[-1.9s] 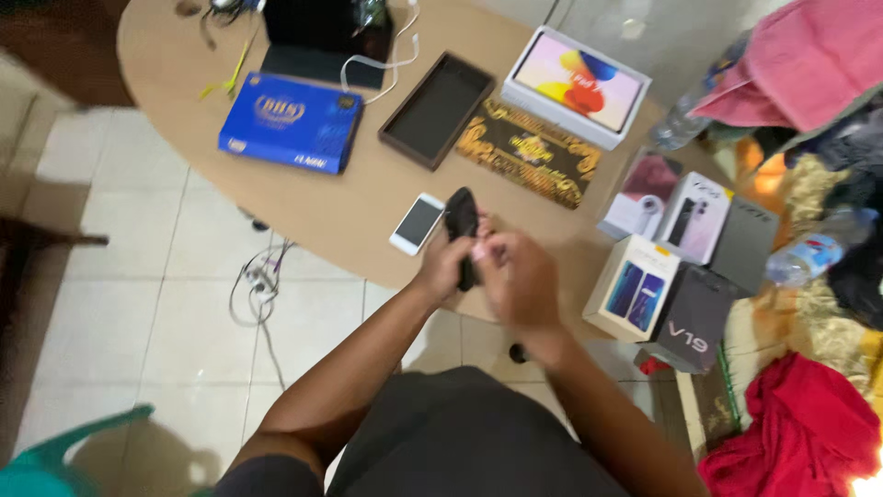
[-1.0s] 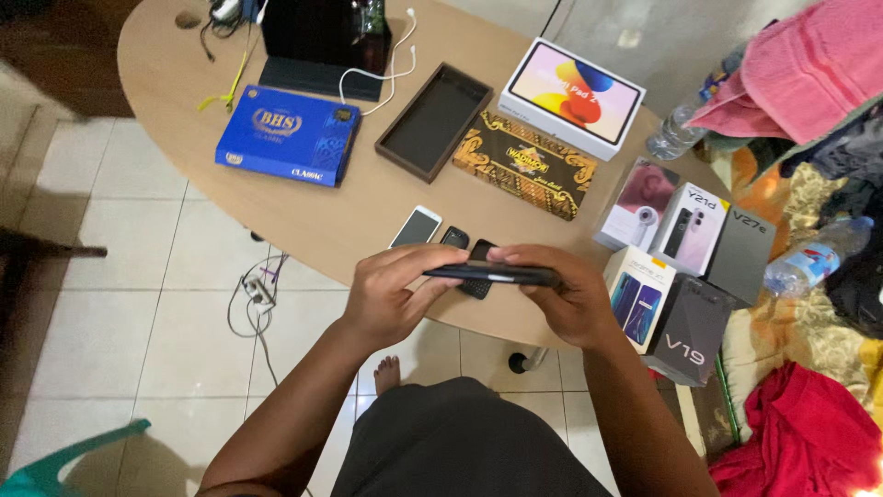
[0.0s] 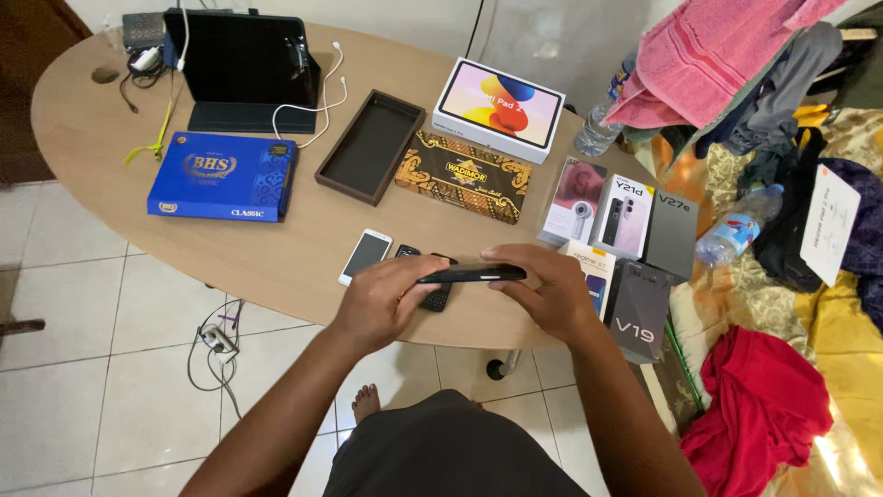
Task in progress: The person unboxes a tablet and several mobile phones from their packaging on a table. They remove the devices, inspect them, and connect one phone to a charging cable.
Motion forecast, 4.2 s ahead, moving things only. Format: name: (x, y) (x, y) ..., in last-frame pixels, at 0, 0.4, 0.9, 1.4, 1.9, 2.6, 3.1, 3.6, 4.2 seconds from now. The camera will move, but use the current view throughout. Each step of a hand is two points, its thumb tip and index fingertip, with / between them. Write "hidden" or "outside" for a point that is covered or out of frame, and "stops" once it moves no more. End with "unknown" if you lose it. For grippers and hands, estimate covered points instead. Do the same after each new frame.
dark blue Samsung smartphone: (472, 275) (472, 297) (424, 339) (217, 356) outside outside outside outside outside
left hand: (434, 287)/(438, 264) (453, 316)/(449, 287) (401, 397)/(365, 370) (201, 384)/(175, 369) outside outside outside outside outside
right hand: (496, 287)/(493, 258) (502, 296)/(498, 276) (456, 324)/(439, 310) (270, 352)/(229, 315) (11, 357)/outside outside outside outside outside

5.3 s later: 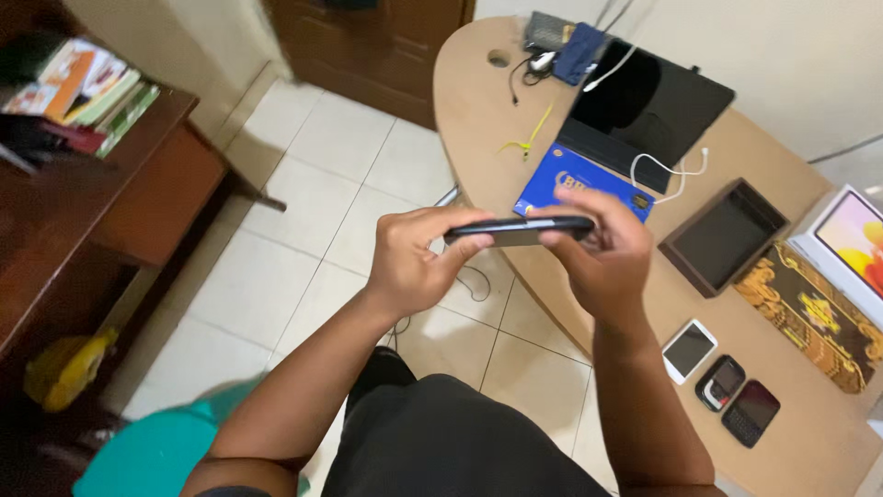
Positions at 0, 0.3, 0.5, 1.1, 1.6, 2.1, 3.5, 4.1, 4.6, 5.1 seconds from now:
dark blue Samsung smartphone: (519, 229) (495, 199) (475, 207) (496, 225) (485, 261) (454, 253) (458, 190) (509, 140) (546, 63) (538, 80)
black charging cable with purple tie: (476, 280) (476, 280) (476, 280) (476, 280) (481, 153) (418, 257) (398, 230) (397, 193) (437, 178) (467, 194)
left hand: (487, 239)/(486, 220) (460, 217)/(461, 201) (449, 222)/(453, 213) (420, 222)/(420, 213) (451, 194)/(439, 195) (431, 241)/(425, 239) (400, 194)/(411, 187) (413, 117)/(426, 122) (458, 107)/(466, 114) (486, 119)/(492, 137)
right hand: (541, 233)/(560, 191) (495, 207)/(484, 194) (480, 207)/(470, 200) (499, 219)/(491, 214) (490, 259)/(486, 250) (456, 249)/(456, 244) (481, 178)/(463, 174) (536, 128)/(514, 117) (557, 58)/(543, 47) (546, 75)/(533, 64)

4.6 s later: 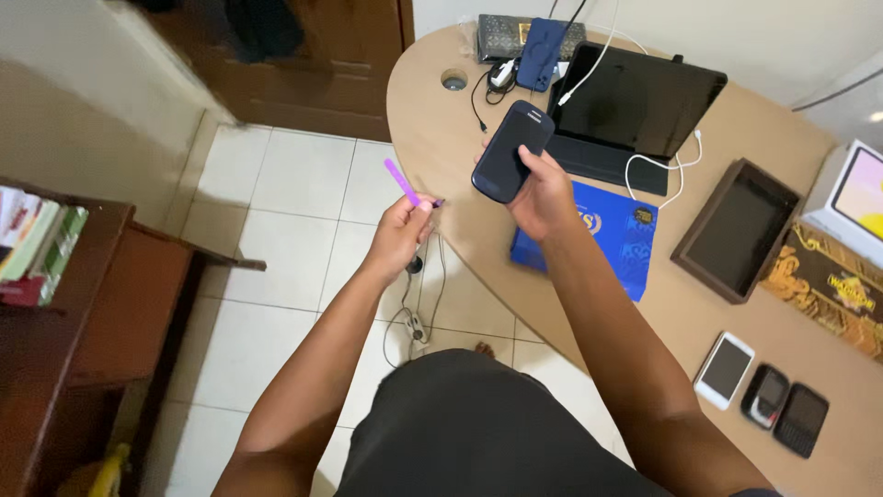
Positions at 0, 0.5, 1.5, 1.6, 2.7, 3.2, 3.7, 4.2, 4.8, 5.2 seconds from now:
dark blue Samsung smartphone: (512, 152) (505, 156) (550, 184) (548, 185) stops
black charging cable with purple tie: (419, 255) (483, 215) (424, 150) (419, 149) (410, 152) (424, 156) (425, 155) (422, 149) stops
left hand: (429, 205)/(438, 208) (460, 207)/(470, 220) (501, 215)/(498, 214) (501, 216)/(498, 215) (498, 220)/(493, 216) (502, 212)/(506, 228) (501, 218)/(501, 233) (498, 216)/(498, 232) (494, 213)/(493, 227) (500, 223)/(496, 226)
right hand: (523, 147)/(504, 134) (512, 152)/(495, 139) (561, 182)/(551, 165) (559, 182)/(549, 165) (553, 182)/(549, 165) (561, 190)/(549, 173) (556, 190)/(552, 173) (547, 189)/(547, 171) stops

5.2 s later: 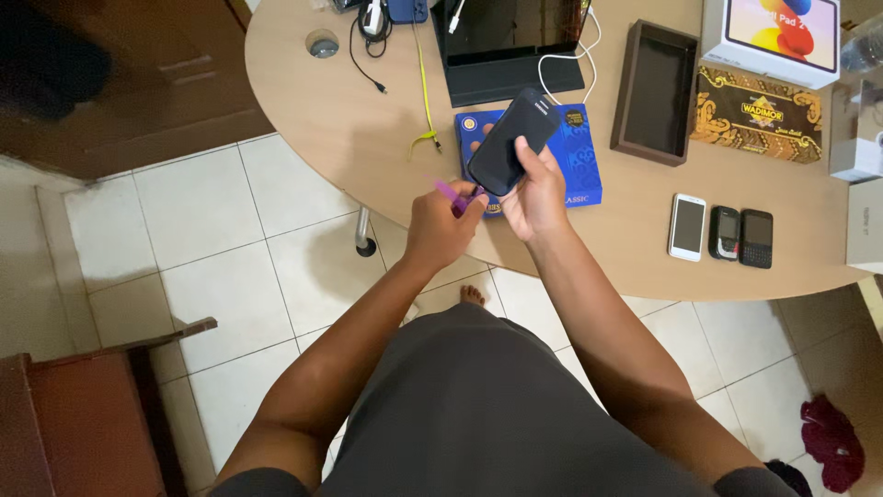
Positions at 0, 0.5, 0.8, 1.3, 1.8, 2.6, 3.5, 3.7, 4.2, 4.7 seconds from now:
dark blue Samsung smartphone: (515, 141) (507, 139) (511, 139) (499, 146) (487, 155) (490, 154) (501, 151) (507, 153) (500, 156) (496, 156)
black charging cable with purple tie: (457, 202) (447, 207) (455, 203) (447, 205) (441, 206) (443, 211) (448, 218) (448, 217) (446, 221) (442, 222)
left hand: (484, 198)/(478, 201) (480, 197)/(480, 204) (483, 197)/(479, 204) (476, 197)/(470, 195) (470, 200)/(462, 204) (474, 213)/(465, 204) (472, 213)/(470, 218) stops
right hand: (519, 139)/(504, 123) (496, 153)/(503, 124) (503, 149)/(502, 123) (494, 158)/(489, 131) (484, 167)/(478, 138) (490, 161)/(482, 135) (498, 152)/(490, 135) (507, 152)/(500, 134) (499, 157)/(491, 138) (491, 157)/(481, 142)

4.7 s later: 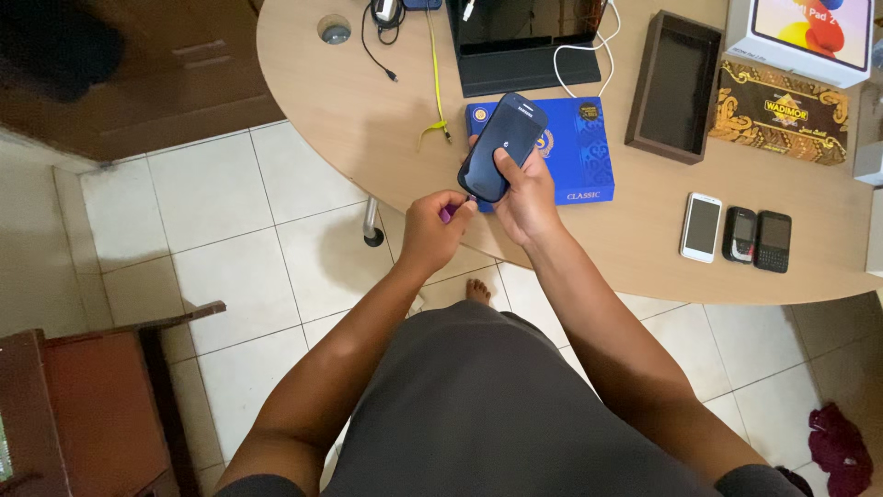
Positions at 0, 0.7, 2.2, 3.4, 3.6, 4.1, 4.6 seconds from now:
dark blue Samsung smartphone: (502, 148) (477, 144) (436, 165) (426, 182) (423, 182) (409, 173) (408, 166)
black charging cable with purple tie: (447, 214) (457, 225) (429, 227) (426, 255) (425, 255) (420, 249) (417, 248)
left hand: (473, 204)/(472, 211) (463, 201)/(461, 212) (464, 220)/(406, 158) (403, 210)/(399, 179) (400, 209)/(396, 181) (391, 200)/(383, 173) (388, 194)/(388, 176)
right hand: (498, 149)/(488, 134) (500, 121)/(464, 130) (456, 145)/(433, 154) (443, 167)/(422, 170) (442, 175)/(422, 168) (438, 184)/(424, 154) (438, 177)/(423, 146)

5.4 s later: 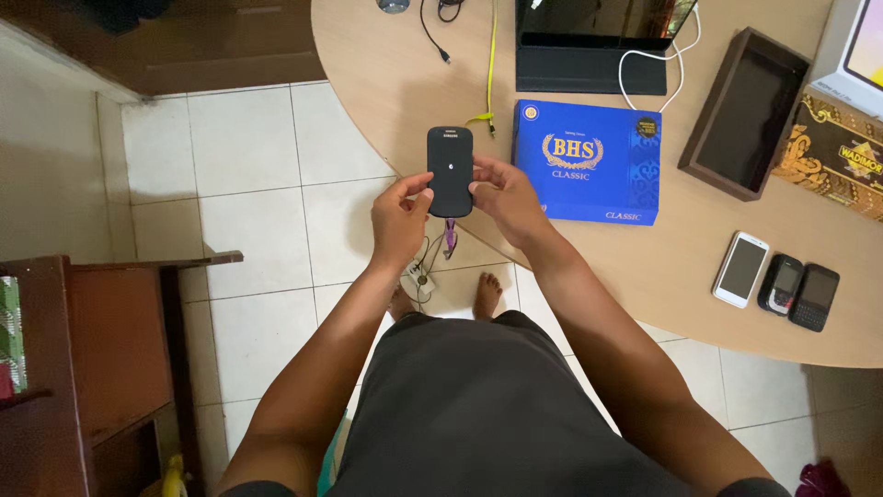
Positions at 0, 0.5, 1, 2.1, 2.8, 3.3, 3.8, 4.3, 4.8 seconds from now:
dark blue Samsung smartphone: (450, 171) (441, 166) (430, 155) (432, 157) (437, 165) (434, 152) stops
black charging cable with purple tie: (447, 244) (437, 230) (427, 220) (430, 224) (436, 231) (439, 222) stops
left hand: (430, 192)/(431, 175) (425, 182)/(427, 168) (414, 167)/(416, 158) (418, 166)/(423, 158) (412, 180)/(409, 166) (398, 219)/(389, 194) (618, 299)/(617, 284) (744, 357)/(746, 343) (760, 323)/(778, 296)
right hand: (473, 185)/(463, 157) (463, 181)/(457, 159) (450, 176)/(446, 157) (451, 176)/(452, 154) (460, 178)/(462, 159) (552, 270)/(552, 272) (708, 425)/(687, 415) (790, 443)/(768, 435) (770, 296)/(808, 283)

